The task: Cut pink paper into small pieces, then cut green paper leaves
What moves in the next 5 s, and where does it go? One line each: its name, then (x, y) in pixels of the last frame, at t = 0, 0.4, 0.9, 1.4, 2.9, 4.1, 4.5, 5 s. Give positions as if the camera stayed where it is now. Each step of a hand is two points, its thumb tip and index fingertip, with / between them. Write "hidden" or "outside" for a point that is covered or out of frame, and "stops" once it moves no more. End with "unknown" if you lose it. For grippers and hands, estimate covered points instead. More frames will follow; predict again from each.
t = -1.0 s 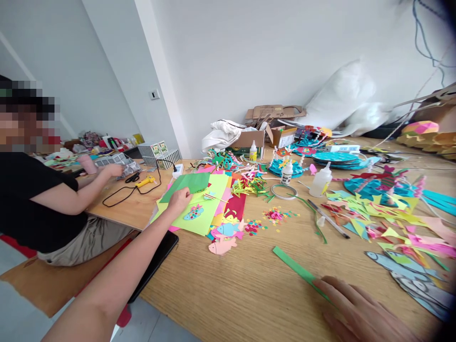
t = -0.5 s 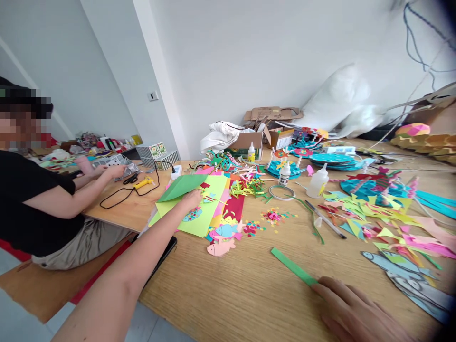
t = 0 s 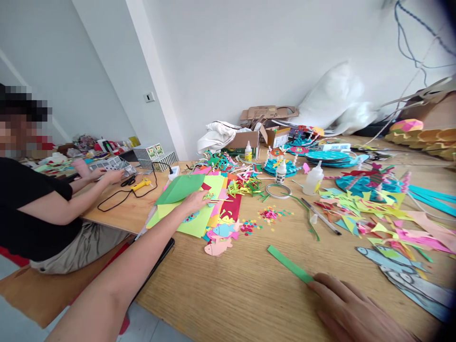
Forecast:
green paper strip: (306, 276) (306, 276) (306, 276) (306, 276) (307, 287) (322, 311) (311, 314) (319, 274)
small striped paper fish: (212, 200) (213, 200) (206, 196) (199, 192) stops
right hand: (321, 303)/(304, 291) (320, 302)/(304, 290) (321, 303)/(305, 292) (320, 303)/(303, 291) (331, 307)/(324, 305) outside outside outside

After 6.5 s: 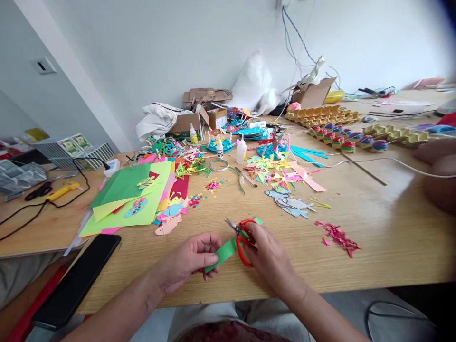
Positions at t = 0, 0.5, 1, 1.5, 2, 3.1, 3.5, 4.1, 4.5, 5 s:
green paper strip: (229, 249) (228, 250) (211, 226) (210, 222) (197, 217) (201, 223) (200, 225) (199, 227) (200, 235) (200, 228)
red-handled scissors: (243, 237) (249, 216) (247, 192) (251, 193) (246, 204) (245, 215) (245, 216) (245, 216) (245, 198) (248, 207)
left hand: (221, 258)/(220, 253) (210, 235)/(217, 228) (233, 214)/(227, 215) (228, 213)/(227, 214) (223, 196)/(222, 203) (227, 202)/(225, 210) (227, 203)/(224, 210) (227, 203)/(225, 210) (233, 212)/(231, 219) (227, 202)/(226, 209)
right hand: (249, 241)/(239, 232) (254, 218)/(248, 217) (250, 196)/(247, 191) (237, 200)/(247, 196) (236, 201)/(243, 212) (235, 212)/(243, 220) (235, 211)/(244, 222) (236, 213)/(246, 222) (234, 211)/(241, 206) (238, 207)/(245, 214)

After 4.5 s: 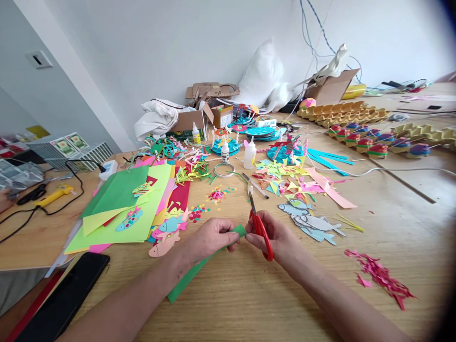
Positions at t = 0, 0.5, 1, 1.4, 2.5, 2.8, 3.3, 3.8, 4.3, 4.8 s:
green paper strip: (200, 265) (200, 256) (200, 255) (201, 257) (204, 262) (207, 260) (200, 246) (203, 250) stops
red-handled scissors: (258, 223) (261, 234) (257, 244) (256, 245) (257, 226) (258, 224) (257, 239) (255, 245) stops
left hand: (241, 236)/(239, 244) (234, 223)/(233, 231) (233, 221)/(231, 229) (236, 225)/(235, 229) (240, 234)/(237, 242) (241, 237)/(238, 245) (229, 216)/(226, 222) (233, 225)/(232, 230) stops
right hand: (243, 239)/(251, 228) (248, 231)/(256, 238) (246, 236)/(254, 246) (246, 237)/(253, 247) (243, 238)/(252, 230) (241, 235)/(252, 226) (247, 231)/(254, 241) (245, 235)/(252, 246) (245, 237)/(252, 247) (245, 238)/(254, 250)

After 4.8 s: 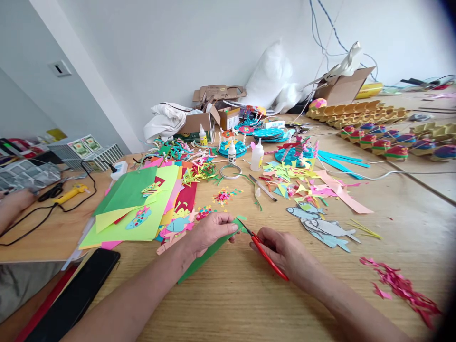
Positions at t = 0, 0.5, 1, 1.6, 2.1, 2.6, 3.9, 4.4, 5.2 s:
green paper strip: (207, 253) (218, 258) (217, 248) (213, 247) (212, 248) (209, 250) (210, 240) (215, 246) (213, 247)
red-handled scissors: (261, 248) (265, 230) (269, 236) (262, 248) (261, 249) (260, 247) (263, 245) (262, 248) (264, 243)
left hand: (240, 228)/(238, 234) (248, 239)/(243, 247) (243, 230)/(240, 238) (241, 225)/(237, 231) (241, 226)/(239, 232) (241, 227)/(237, 234) (234, 216)/(229, 224) (241, 225)/(237, 232) (240, 225)/(236, 233)
right hand: (253, 241)/(262, 254) (250, 242)/(260, 234) (257, 232)/(263, 239) (252, 238)/(260, 249) (252, 239)/(261, 251) (251, 239)/(261, 252) (254, 236)/(261, 248) (253, 239)/(259, 251) (253, 236)/(263, 249)

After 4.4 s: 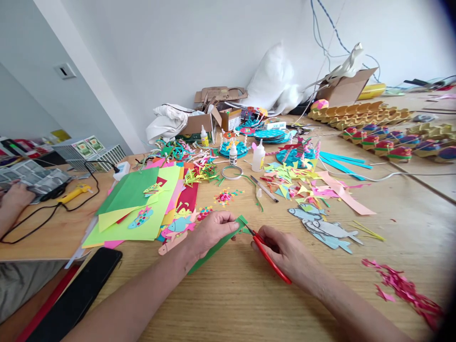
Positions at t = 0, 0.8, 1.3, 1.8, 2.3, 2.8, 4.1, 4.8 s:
green paper strip: (217, 246) (214, 247) (230, 254) (215, 239) (218, 243) (216, 246) (217, 238) (220, 243)
red-handled scissors: (264, 249) (265, 244) (268, 232) (265, 246) (264, 249) (263, 249) (268, 244) (265, 251)
left hand: (243, 225)/(238, 232) (241, 226)/(237, 233) (252, 243)/(245, 249) (236, 217)/(232, 225) (241, 224)/(239, 230) (241, 226)/(237, 232) (238, 221)/(233, 229) (243, 226)/(240, 232)
right hand: (254, 239)/(260, 251) (254, 237)/(265, 250) (252, 241)/(261, 233) (256, 237)/(262, 249) (254, 239)/(261, 251) (252, 240)/(262, 254) (256, 238)/(266, 249) (254, 240)/(261, 252)

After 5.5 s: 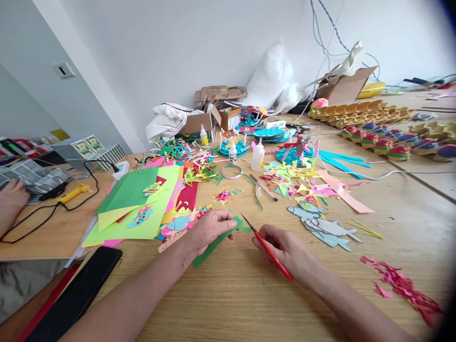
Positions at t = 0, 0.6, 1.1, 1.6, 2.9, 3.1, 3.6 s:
green paper strip: (217, 242) (216, 243) (213, 234) stops
red-handled scissors: (264, 244) (247, 214) (256, 222) (255, 234) (254, 234) (254, 234) (261, 229)
left hand: (242, 224)/(236, 231) (239, 223)/(234, 229) (233, 214)/(230, 221) (232, 210)/(231, 217) (233, 213)/(230, 223) (233, 215)/(228, 223) (236, 217)/(230, 224)
right hand: (253, 239)/(263, 250) (238, 224)/(244, 215) (244, 218)/(251, 225) (245, 225)/(252, 236) (245, 227)/(253, 238) (244, 227)/(253, 239) (248, 225)/(258, 235)

